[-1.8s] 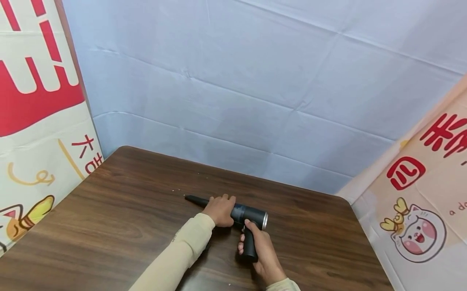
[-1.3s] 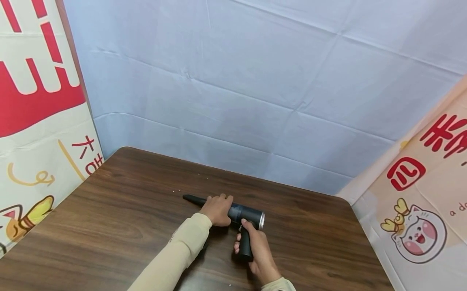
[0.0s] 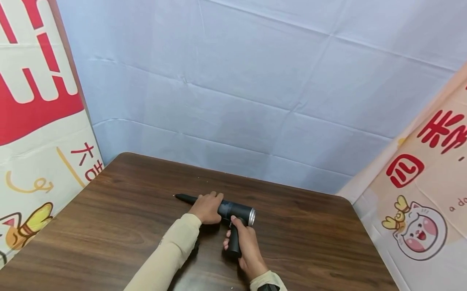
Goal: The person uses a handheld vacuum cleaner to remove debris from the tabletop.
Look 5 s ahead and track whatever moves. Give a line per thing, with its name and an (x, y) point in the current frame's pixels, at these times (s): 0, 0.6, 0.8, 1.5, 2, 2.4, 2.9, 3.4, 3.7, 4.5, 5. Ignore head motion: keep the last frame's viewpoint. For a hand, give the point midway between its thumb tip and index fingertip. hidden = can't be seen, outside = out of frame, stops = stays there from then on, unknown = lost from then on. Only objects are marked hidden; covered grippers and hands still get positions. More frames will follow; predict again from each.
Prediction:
black handheld vacuum cleaner: (226, 209) (223, 208) (221, 207) (228, 209) (236, 213) (235, 213) (234, 212) (235, 212) (240, 211) (243, 208) (241, 207)
left hand: (227, 205) (224, 204) (223, 204) (230, 205) (237, 209) (236, 209) (234, 209) (237, 208) (242, 208) (246, 207) (244, 205)
right hand: (236, 220) (233, 218) (232, 218) (239, 220) (248, 224) (247, 224) (245, 225) (246, 223) (250, 223) (250, 220) (248, 217)

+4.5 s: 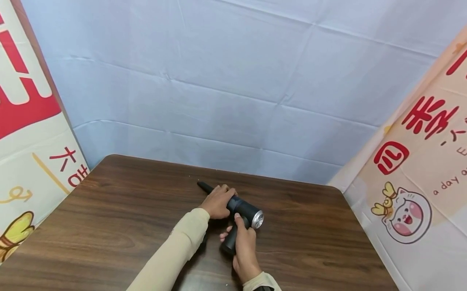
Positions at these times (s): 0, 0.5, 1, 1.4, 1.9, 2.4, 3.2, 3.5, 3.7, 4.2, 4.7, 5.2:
black handheld vacuum cleaner: (235, 205) (233, 204) (233, 203) (232, 202) (230, 201) (227, 199) (224, 196) (223, 196) (223, 196) (222, 197) (226, 201) (228, 207)
left hand: (238, 203) (237, 201) (236, 201) (236, 200) (233, 198) (230, 196) (228, 194) (227, 194) (226, 194) (225, 195) (228, 198) (228, 204)
right hand: (242, 216) (240, 214) (240, 213) (238, 212) (237, 210) (234, 207) (231, 205) (230, 205) (229, 206) (229, 207) (235, 210) (245, 211)

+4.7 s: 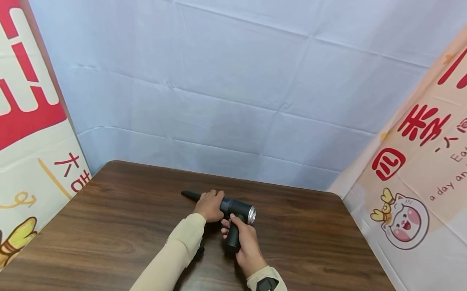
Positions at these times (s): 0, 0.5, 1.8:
black handheld vacuum cleaner: (226, 206) (229, 212) (228, 218)
left hand: (228, 203) (228, 209) (229, 218)
right hand: (236, 215) (246, 216) (254, 230)

